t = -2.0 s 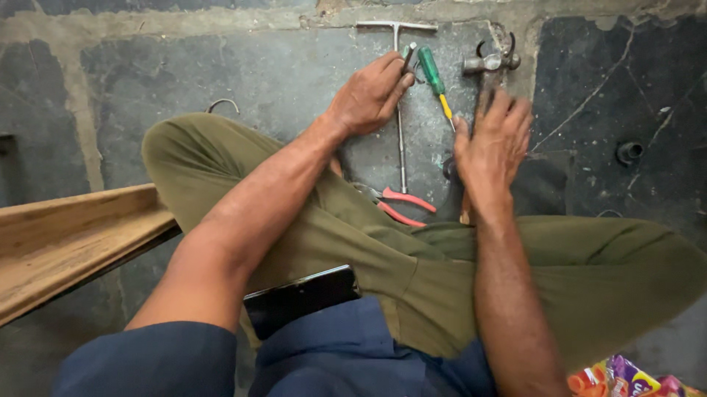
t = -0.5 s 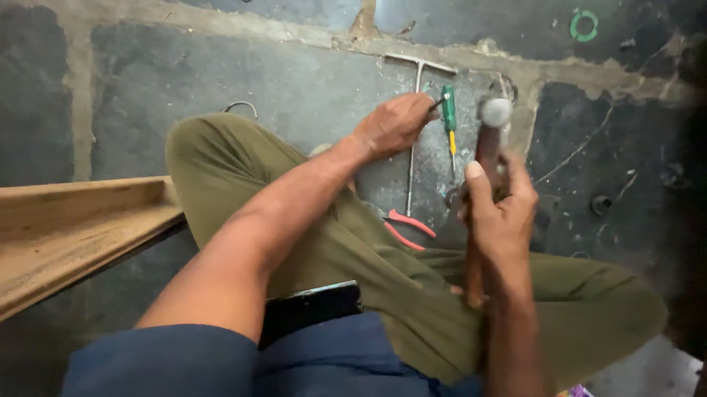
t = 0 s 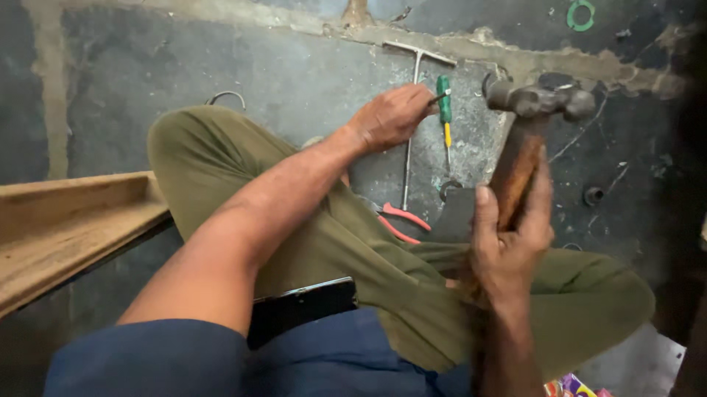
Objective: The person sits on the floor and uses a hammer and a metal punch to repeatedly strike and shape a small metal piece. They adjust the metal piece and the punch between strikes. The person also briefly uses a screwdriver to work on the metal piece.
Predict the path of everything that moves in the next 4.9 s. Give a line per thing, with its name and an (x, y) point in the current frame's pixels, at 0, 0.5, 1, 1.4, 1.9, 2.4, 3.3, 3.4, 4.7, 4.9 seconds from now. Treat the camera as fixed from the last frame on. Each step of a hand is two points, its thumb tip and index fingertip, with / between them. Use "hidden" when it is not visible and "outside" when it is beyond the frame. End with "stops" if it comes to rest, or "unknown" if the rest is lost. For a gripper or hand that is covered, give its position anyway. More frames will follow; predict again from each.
ball-peen hammer with wooden handle: (517, 171) (549, 146) (495, 170) (448, 130) (438, 127) (433, 133) (445, 131) (456, 131) (524, 174) (482, 173)
thin metal punch: (435, 100) (438, 101) (442, 100) (426, 75) (421, 75) (415, 72) (427, 103) (426, 103) (423, 87) (418, 84)
steel T-handle wrench: (411, 130) (411, 130) (411, 130) (433, 127) (420, 125) (403, 134) stops
left hand: (433, 111)/(427, 104) (433, 113)/(428, 106) (430, 114)/(429, 106) (423, 98)/(418, 92) (421, 101)/(413, 94) (417, 96)/(410, 89) (423, 117)/(418, 106) (424, 118)/(419, 107) (420, 101)/(416, 92) (416, 102)/(410, 94)
right hand: (487, 183)/(541, 148) (511, 182)/(587, 135) (476, 194)/(517, 158) (430, 148)/(454, 131) (416, 138)/(437, 118) (414, 136)/(425, 118) (428, 131)/(437, 123) (438, 135)/(450, 125) (494, 189)/(537, 156) (469, 181)/(496, 150)

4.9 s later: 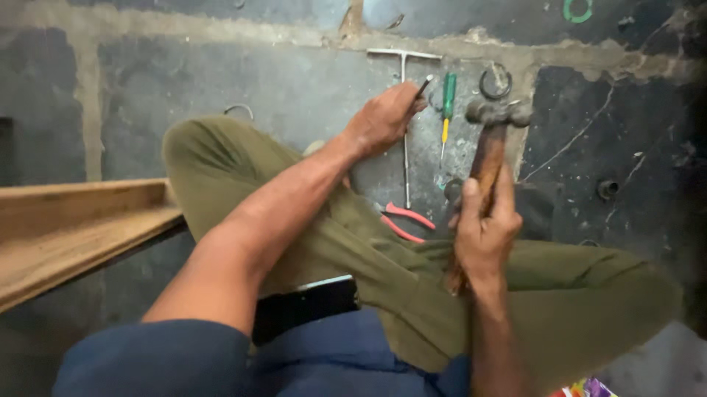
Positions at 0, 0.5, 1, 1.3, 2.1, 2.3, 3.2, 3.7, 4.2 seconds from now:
ball-peen hammer with wooden handle: (486, 171) (484, 163) (587, 248) (475, 152) (521, 172) (638, 224) (450, 132) (441, 134) (441, 134)
thin metal punch: (422, 89) (422, 107) (433, 108) (434, 108) (423, 106) (424, 109) (408, 84) (367, 56) (383, 55)
round metal piece with holes: hidden hidden hidden hidden hidden hidden (404, 110) (386, 82) (388, 99)
steel T-handle wrench: (405, 135) (405, 135) (405, 135) (405, 135) (405, 135) (405, 135) (439, 126) (431, 132) (427, 141)
left hand: (421, 106)/(414, 99) (423, 120)/(417, 111) (428, 121)/(423, 113) (428, 116)/(423, 109) (423, 117)/(417, 109) (424, 119)/(419, 111) (411, 98)/(406, 89) (408, 86)/(387, 62) (399, 111)/(375, 76)
right hand: (472, 179)/(499, 147) (464, 178)/(504, 143) (571, 217)/(657, 175) (467, 167)/(491, 132) (491, 192)/(542, 155) (488, 179)/(539, 142) (434, 140)/(457, 123) (421, 136)/(443, 121) (416, 144)/(444, 119)

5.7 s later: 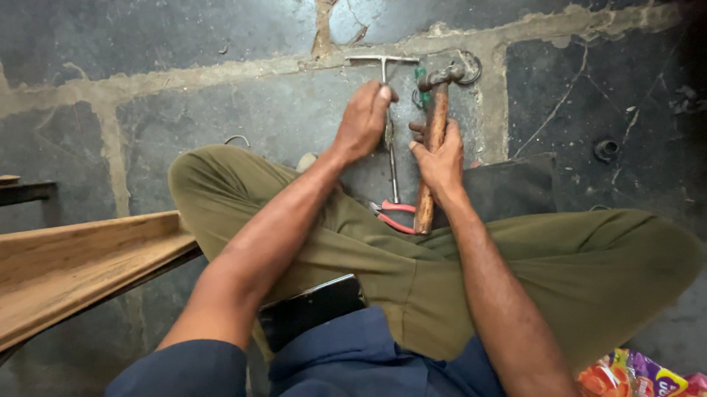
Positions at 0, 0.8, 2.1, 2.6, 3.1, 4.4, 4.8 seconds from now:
ball-peen hammer with wooden handle: (435, 130) (441, 133) (441, 168) (441, 161) (468, 164) (473, 156) (464, 158)
thin metal punch: (387, 110) (402, 106) (409, 127) (412, 118) (412, 109) (411, 100) (399, 95)
left hand: (388, 90)/(390, 97) (401, 122)/(399, 117) (409, 135)/(405, 126) (409, 128)/(408, 120) (410, 127)/(404, 120) (411, 117)/(403, 113) (401, 114)/(399, 109)
right hand: (411, 141)/(429, 118) (417, 142)/(432, 124) (430, 180)/(455, 139) (432, 170)/(454, 136) (455, 172)/(473, 146) (465, 147)/(465, 139) (455, 147)/(458, 135)

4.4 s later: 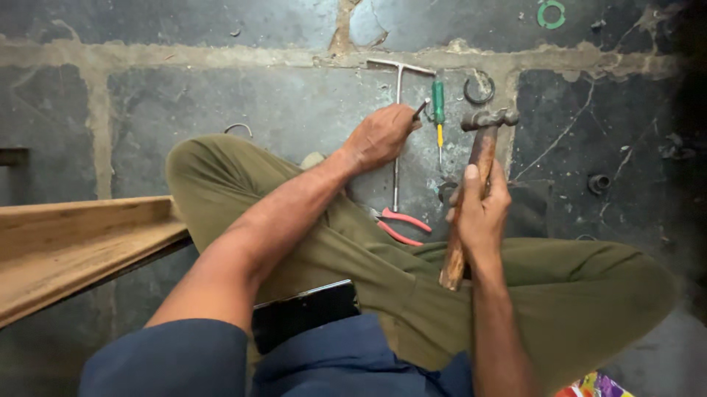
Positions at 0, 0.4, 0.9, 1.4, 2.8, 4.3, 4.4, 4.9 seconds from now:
ball-peen hammer with wooden handle: (477, 174) (467, 175) (468, 171) (449, 171) (489, 175) (455, 169) (439, 161) (440, 162)
thin metal punch: (420, 110) (409, 104) (401, 113) (414, 130) (404, 118) (400, 97) (399, 99) (401, 121)
left hand: (418, 128)/(410, 123) (410, 124)/(408, 119) (399, 130)/(401, 123) (415, 142)/(409, 133) (407, 130)/(402, 122) (404, 117)/(398, 111) (403, 118)/(397, 113) (402, 135)/(399, 128)
right hand: (471, 165)/(470, 157) (461, 163)/(463, 151) (459, 163)/(464, 146) (441, 179)/(470, 140) (480, 176)/(494, 152) (440, 164)/(449, 154) (425, 160)/(431, 150) (433, 156)/(433, 142)

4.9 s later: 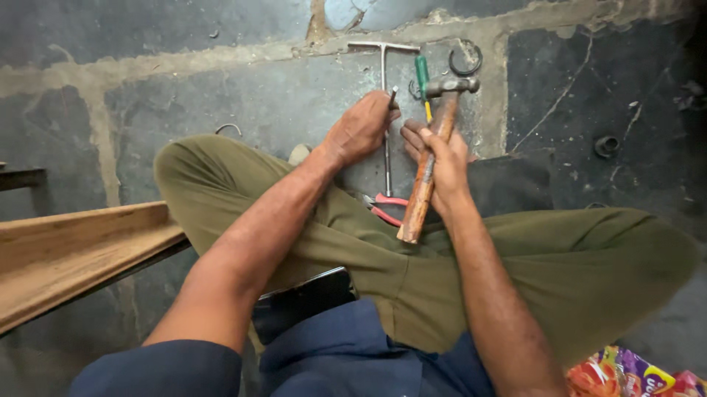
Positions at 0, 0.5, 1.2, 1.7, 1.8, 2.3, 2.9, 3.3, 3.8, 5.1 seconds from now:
ball-peen hammer with wooden handle: (436, 140) (467, 145) (532, 223) (468, 161) (474, 161) (467, 148) (481, 138) (492, 138) (455, 157) (457, 159)
thin metal punch: (391, 101) (401, 113) (415, 114) (392, 87) (392, 90) (402, 110) (410, 104) (396, 94) (349, 63) (369, 69)
left hand: (394, 116)/(390, 109) (401, 126)/(396, 116) (410, 127)/(403, 120) (397, 104)/(391, 98) (396, 107)/(389, 101) (401, 120)/(393, 114) (406, 118)/(398, 111) (398, 106)/(394, 98) (366, 69)/(365, 74) (377, 125)/(367, 88)
right hand: (427, 134)/(428, 120) (446, 151)/(470, 124) (499, 174)/(552, 120) (457, 153)/(461, 134) (465, 154)/(465, 144) (447, 159)/(478, 124) (440, 144)/(471, 104) (479, 141)/(493, 114) (459, 138)/(448, 141) (461, 138)/(452, 145)

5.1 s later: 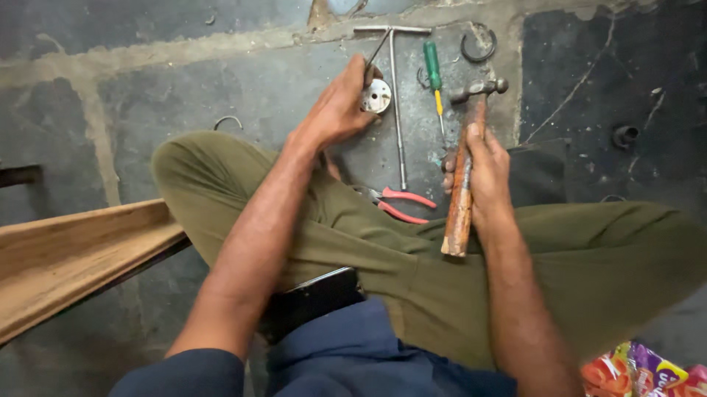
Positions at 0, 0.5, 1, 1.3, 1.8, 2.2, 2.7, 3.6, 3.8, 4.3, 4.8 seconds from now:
thin metal punch: (374, 53) (322, 60) (335, 43) (377, 70) (383, 73) (385, 72) (399, 77) (387, 45) (379, 43) (406, 65) (407, 68)
round metal piece with holes: (376, 96) (384, 99) (384, 99) (379, 98) (379, 99) (380, 97) (391, 99) (391, 79) (391, 79) (401, 111) hidden
left hand: (382, 114)/(372, 74) (307, 32)/(326, 42) (351, 67)/(351, 49) (368, 110)/(372, 72) (391, 128)/(373, 67) (383, 116)/(377, 65) (382, 117)/(387, 75) (388, 31)/(390, 28) (386, 50)/(386, 49) (407, 81)/(410, 74) (406, 86)/(412, 75)

